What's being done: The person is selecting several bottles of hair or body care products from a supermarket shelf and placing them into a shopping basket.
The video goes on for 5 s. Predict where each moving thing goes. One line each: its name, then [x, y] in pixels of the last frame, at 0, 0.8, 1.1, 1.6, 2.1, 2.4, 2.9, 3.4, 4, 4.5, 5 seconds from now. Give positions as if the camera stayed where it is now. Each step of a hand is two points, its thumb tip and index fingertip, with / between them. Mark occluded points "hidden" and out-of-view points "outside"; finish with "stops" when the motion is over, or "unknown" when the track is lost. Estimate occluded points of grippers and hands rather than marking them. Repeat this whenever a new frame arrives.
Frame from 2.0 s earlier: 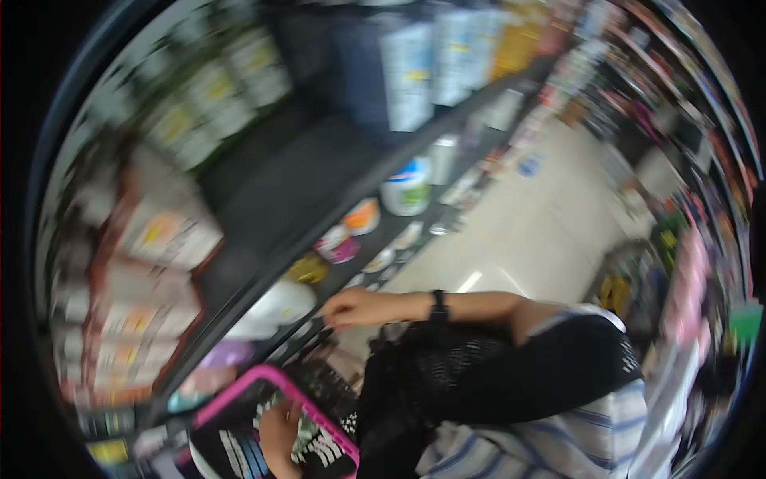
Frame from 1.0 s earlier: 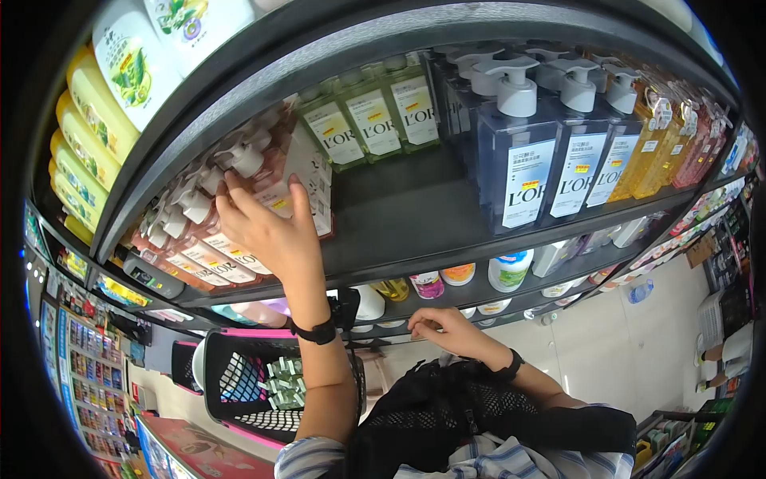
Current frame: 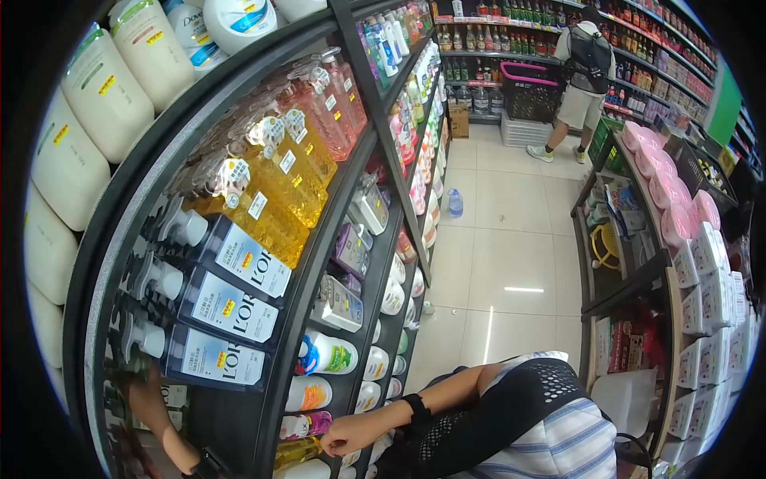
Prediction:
green L'Oreal pump bottle: [169, 394] hidden outside outside outside outside outside hidden hidden hidden hidden
green L'Oreal pump bottle: [151, 374] [151, 374] [151, 374] [151, 374] [151, 374] [151, 374] [151, 374] [151, 374] [151, 374] [157, 374] [217, 465]
right hand: [337, 453]/[339, 455] outside outside outside outside outside outside outside [337, 431]/[338, 434] [344, 410]/[347, 415] [341, 423]/[343, 427]

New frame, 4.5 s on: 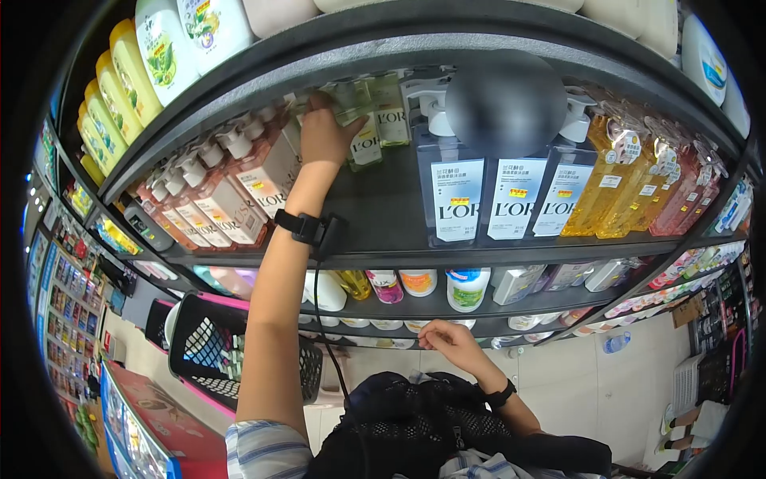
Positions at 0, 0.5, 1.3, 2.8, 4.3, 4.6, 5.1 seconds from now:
green L'Oreal pump bottle: [361, 134] [313, 238] [187, 332] [244, 344] hidden hidden hidden
green L'Oreal pump bottle: [320, 134] [320, 134] hidden hidden [324, 133] [332, 136] [336, 144]
left hand: [363, 118]/[330, 97] [324, 259]/[290, 217] [189, 333]/[174, 327] [238, 337]/[235, 341] [321, 109]/[297, 87] [326, 124]/[297, 99] [340, 130]/[311, 115]
right hand: [427, 334]/[421, 337] [410, 333]/[405, 336] [305, 360]/[305, 358] [283, 357]/[286, 354] [381, 198]/[377, 191] [379, 206]/[372, 199] [369, 216]/[365, 211]

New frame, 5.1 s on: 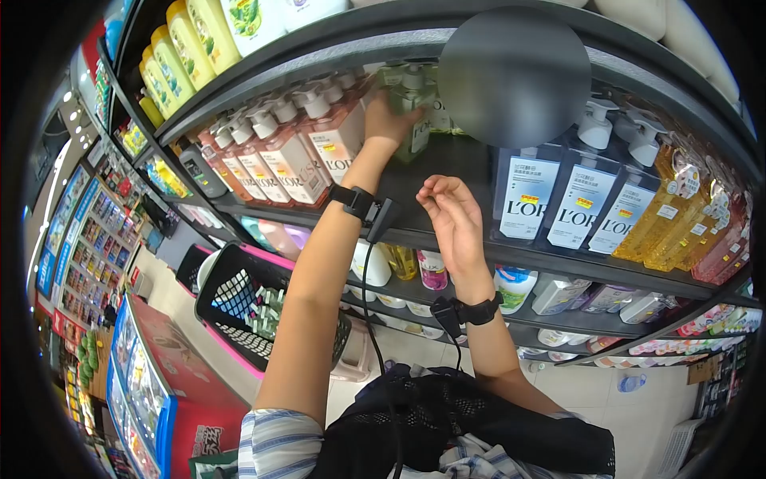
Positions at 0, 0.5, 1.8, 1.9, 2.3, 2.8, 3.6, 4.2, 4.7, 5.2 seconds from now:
green L'Oreal pump bottle: [412, 122] [288, 289] [249, 331] [246, 334] [257, 336] [267, 339] [277, 340] hidden hidden hidden
left hand: [419, 109]/[391, 90] [294, 313]/[271, 263] [249, 340]/[256, 348] [249, 341]/[256, 349] [255, 340]/[260, 350] [255, 340]/[259, 350] [256, 341]/[262, 351] [253, 339]/[260, 350] [268, 341]/[269, 352] [335, 248]/[353, 234]
right hand: [440, 196]/[437, 190] [324, 301]/[324, 241] [240, 326]/[243, 313] [238, 331]/[242, 318] [244, 330]/[249, 317] [256, 338]/[258, 321] [266, 342]/[267, 343] [219, 293]/[218, 297] [321, 251]/[312, 256] [445, 234]/[437, 241]

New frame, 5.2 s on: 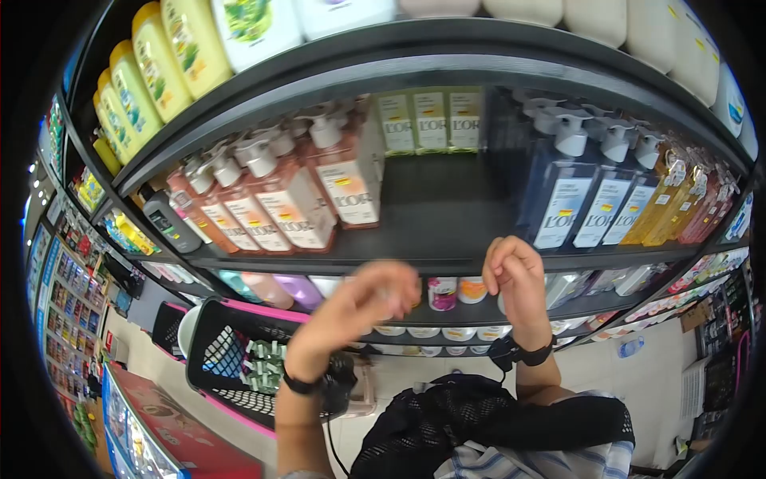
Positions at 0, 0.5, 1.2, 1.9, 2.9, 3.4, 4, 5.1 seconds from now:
green L'Oreal pump bottle: [464, 120] [464, 120] [467, 143] [280, 371] [245, 367] [290, 381] [319, 389] [310, 392]
left hand: [402, 300]/[414, 279] [477, 101]/[452, 71] [478, 158]/[458, 119] [269, 406]/[219, 362] [238, 382]/[219, 375] [245, 402]/[255, 411] stops
right hand: [499, 260]/[497, 268] [506, 253]/[501, 264] [502, 258]/[496, 269] [290, 408]/[271, 353] [227, 367]/[219, 350] [284, 388]/[268, 383] [319, 390]/[305, 396] [308, 391]/[302, 393]

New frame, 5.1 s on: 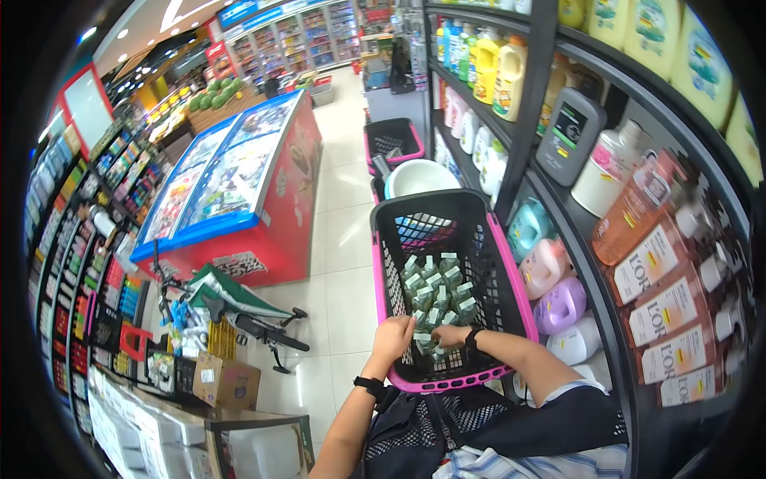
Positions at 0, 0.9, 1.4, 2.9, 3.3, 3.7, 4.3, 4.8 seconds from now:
green L'Oreal pump bottle: hidden hidden hidden hidden outside [489, 390] [451, 338] [451, 348]
left hand: [415, 319]/[408, 327] [432, 338]/[421, 347] [679, 451]/[675, 447] unknown
right hand: [439, 347]/[432, 339] [602, 444]/[608, 439] unknown

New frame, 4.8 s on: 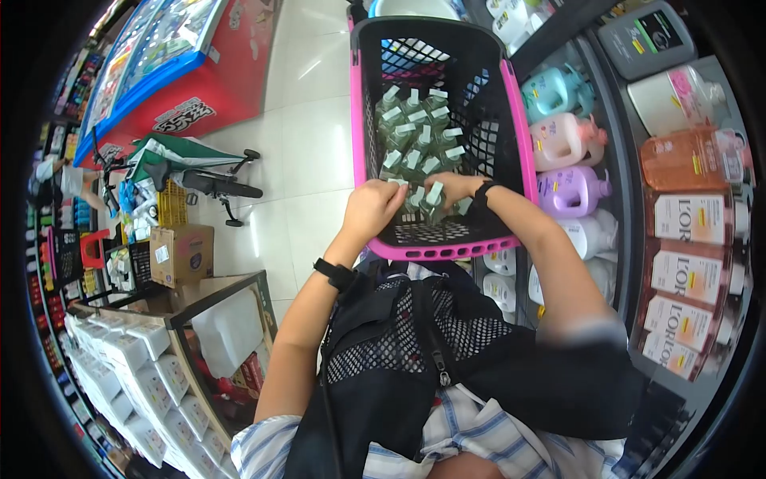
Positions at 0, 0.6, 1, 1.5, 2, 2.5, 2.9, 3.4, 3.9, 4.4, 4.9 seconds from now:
green L'Oreal pump bottle: [691, 349] [691, 349] [691, 349] [691, 349] [691, 349] [691, 349] [691, 349] [679, 366] [668, 386] [629, 437] [552, 362]
right hand: [444, 213]/[427, 194] [441, 217]/[424, 207] [447, 222]/[430, 207] [444, 185]/[436, 165] [527, 312]/[532, 295] [588, 458]/[595, 462] [602, 448]/[609, 455] [596, 444]/[604, 452] [596, 443]/[606, 449] [610, 452]/[624, 458] [553, 409]/[600, 352]

